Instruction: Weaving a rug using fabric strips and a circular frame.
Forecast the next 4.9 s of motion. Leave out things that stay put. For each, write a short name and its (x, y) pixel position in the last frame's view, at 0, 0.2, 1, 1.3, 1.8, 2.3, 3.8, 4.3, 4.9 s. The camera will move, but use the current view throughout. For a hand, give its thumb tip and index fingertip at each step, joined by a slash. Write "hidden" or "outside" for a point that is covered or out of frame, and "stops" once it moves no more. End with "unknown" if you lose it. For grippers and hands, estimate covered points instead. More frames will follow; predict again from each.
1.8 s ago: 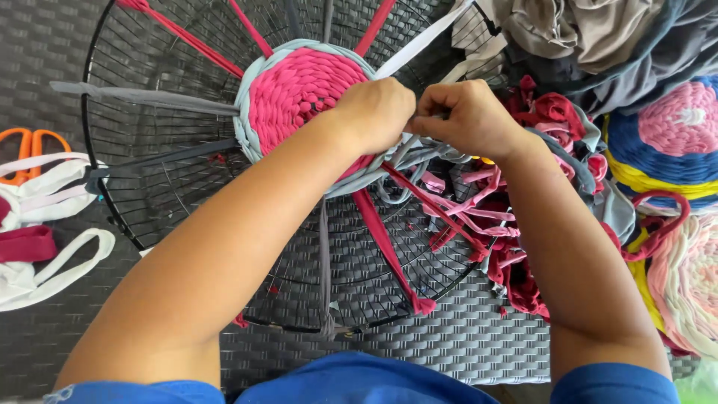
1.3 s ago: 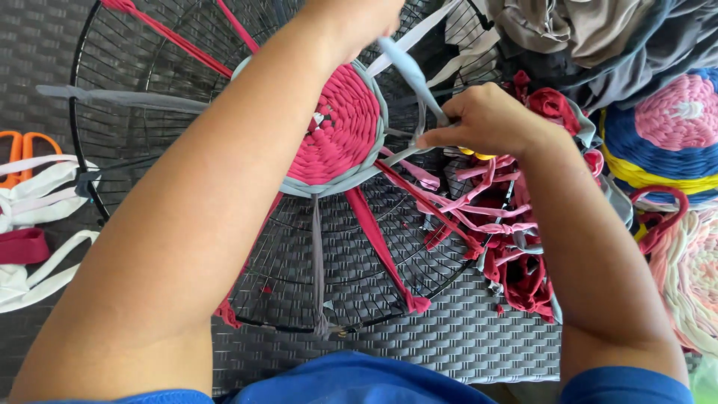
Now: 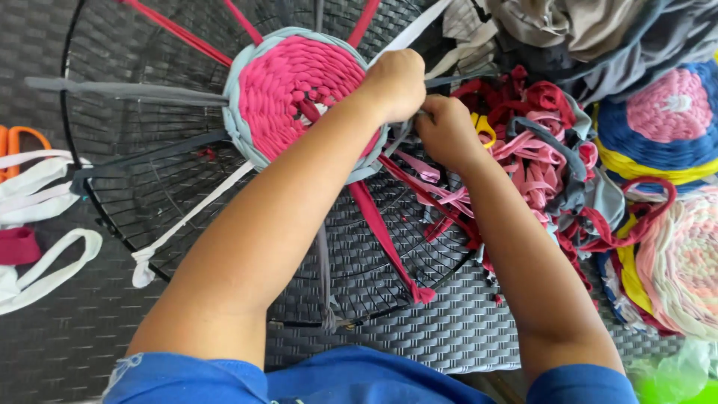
light blue-gray fabric strip: (411, 121) (438, 86) (418, 46) (406, 56) (399, 118) (376, 31) (363, 91) (350, 89) (347, 90)
left hand: (411, 86)/(408, 86) (411, 92)/(420, 98) (406, 14)/(416, 13) outside/(420, 9) (389, 78)/(384, 77) (400, 64)/(391, 69) (358, 41)/(351, 45) (382, 20)/(384, 25) (329, 62)/(349, 59)
right hand: (421, 122)/(414, 114) (429, 85)/(431, 78) (425, 113)/(414, 113) (412, 116)/(404, 121) (402, 122)/(406, 120) (402, 121)/(401, 118) (410, 115)/(413, 118) (413, 109)/(414, 117) (397, 127)/(394, 120)

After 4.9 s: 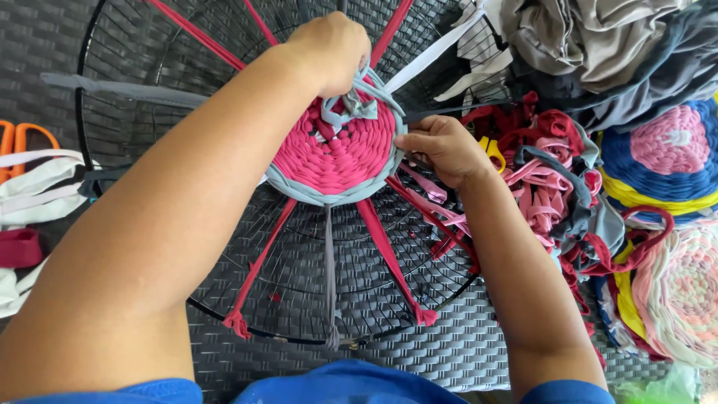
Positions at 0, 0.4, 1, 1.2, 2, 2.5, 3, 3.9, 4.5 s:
light blue-gray fabric strip: (352, 101) (366, 76) (399, 70) (401, 73) (421, 48) (404, 84) (395, 41) (348, 60) (392, 87)
left hand: (335, 71)/(356, 69) (366, 56)/(365, 35) (406, 37)/(406, 23) (401, 46)/(402, 43) (411, 25)/outside (393, 59)/(405, 65) (383, 41)/(392, 27) outside/(353, 40) (377, 46)/(373, 50)
right hand: (402, 141)/(399, 134) (407, 129)/(408, 123) (402, 55)/(406, 24) (405, 60)/(414, 45) (418, 48)/(419, 16) (404, 78)/(404, 73) (412, 61)/(419, 25) (399, 79)/(396, 77) (402, 83)/(406, 67)

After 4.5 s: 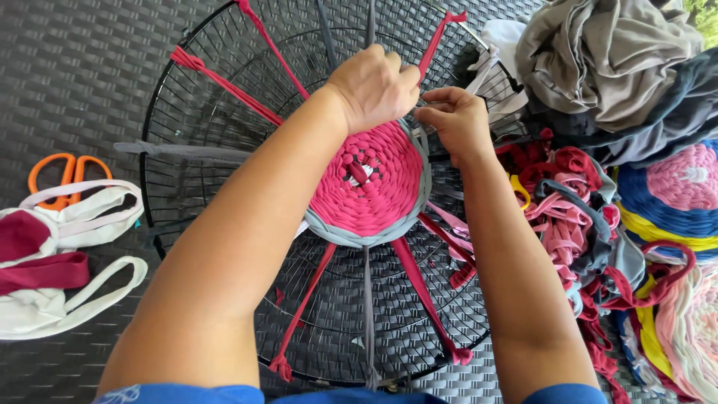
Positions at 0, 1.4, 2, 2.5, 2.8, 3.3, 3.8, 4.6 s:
light blue-gray fabric strip: (413, 117) (368, 46) (358, 52) (329, 63) (315, 80) (296, 95) (261, 80) (260, 121)
left hand: (400, 81)/(397, 85) outside (339, 78)/(351, 62) (318, 67)/(320, 66) (301, 89)/(298, 84) (283, 87)/(296, 79) (252, 131)/(254, 107) (253, 132)/(249, 123)
right hand: (422, 113)/(425, 99) (364, 56)/(363, 39) (355, 75)/(357, 65) (391, 78)/(388, 76) (382, 90)/(378, 96) (294, 136)/(255, 47) (266, 75)/(270, 66) (337, 84)/(322, 81)

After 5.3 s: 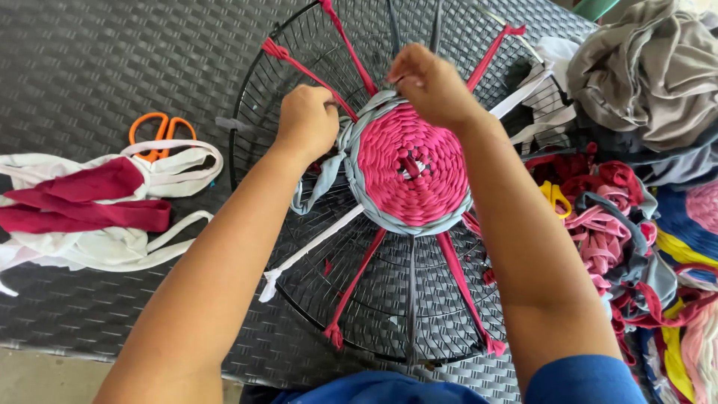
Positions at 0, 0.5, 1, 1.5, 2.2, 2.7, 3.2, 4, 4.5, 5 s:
light blue-gray fabric strip: (316, 182) (309, 178) (311, 180) (310, 183) (309, 184) (315, 193) (313, 198) (306, 197) (442, 175) (432, 162)
left hand: (329, 108)/(334, 104) (349, 109)/(360, 106) (334, 106)/(337, 99) (347, 115)/(346, 107) (326, 114)/(323, 140) (336, 143)/(348, 145) (339, 138)/(343, 137) (337, 148)/(355, 128) (336, 159)/(351, 157) (350, 165)/(353, 152)
right hand: (411, 82)/(397, 76) (410, 87)/(400, 76) (407, 91)/(404, 83) (406, 96)/(401, 77) (415, 91)/(408, 63) (405, 97)/(398, 96) (403, 80)/(405, 85) (318, 192)/(310, 184) (455, 188)/(449, 190) (439, 178)/(442, 161)

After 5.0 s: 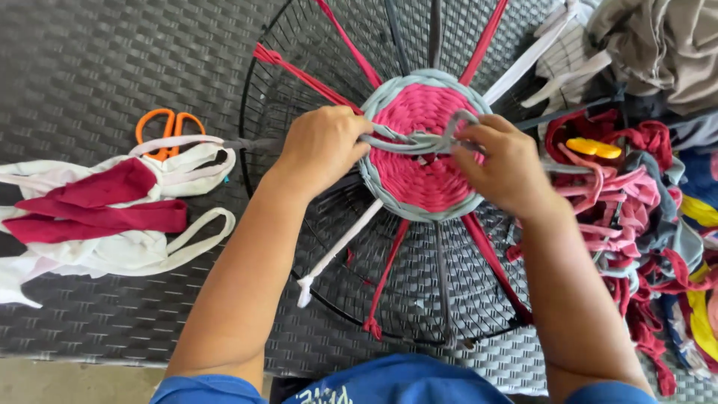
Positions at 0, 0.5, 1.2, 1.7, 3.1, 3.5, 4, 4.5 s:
light blue-gray fabric strip: (447, 137) (435, 118) (451, 136) (403, 124) (445, 166) (413, 183) (490, 177) (481, 175)
left hand: (362, 147)/(364, 133) (359, 135)/(361, 117) (360, 147)/(374, 118) (352, 141)/(378, 123) (361, 146)/(363, 117) (360, 150)/(362, 120) (366, 139)/(368, 108) (376, 167)/(371, 90)
right hand: (455, 153)/(457, 135) (436, 124)/(444, 75) (450, 157)/(451, 131) (407, 144)/(404, 134) (467, 160)/(484, 163) (444, 156)/(458, 124) (396, 207)/(402, 204) (509, 176)/(508, 182)

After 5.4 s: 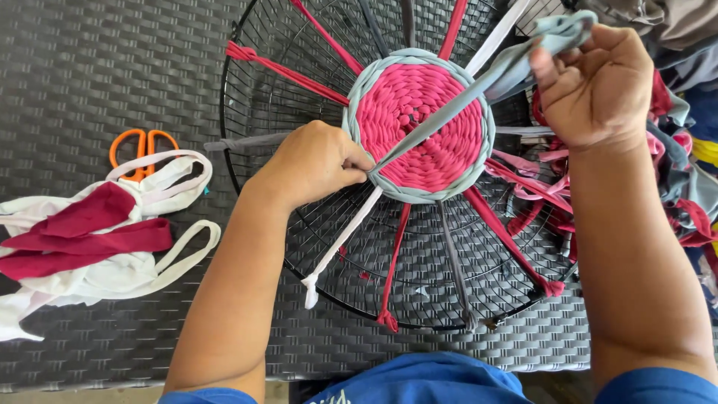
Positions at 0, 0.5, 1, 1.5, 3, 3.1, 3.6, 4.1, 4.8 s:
light blue-gray fabric strip: (518, 63) (476, 79) (425, 120) (383, 199) (514, 133) stops
left hand: (353, 180)/(366, 168) (328, 139)/(345, 133) (339, 175)/(360, 170) (339, 165)/(361, 181) (359, 181)/(360, 179) (364, 174)/(357, 180) (356, 164)/(362, 158) (371, 170)/(364, 173) (364, 163)/(367, 181)
right hand: (600, 31)/(575, 28) (504, 72)/(500, 60) (456, 119)/(455, 135) (391, 232)/(392, 228) (440, 207)/(443, 206) (441, 207)/(445, 210) (448, 214)/(451, 212) (451, 204)/(454, 203) (466, 201)/(467, 196)

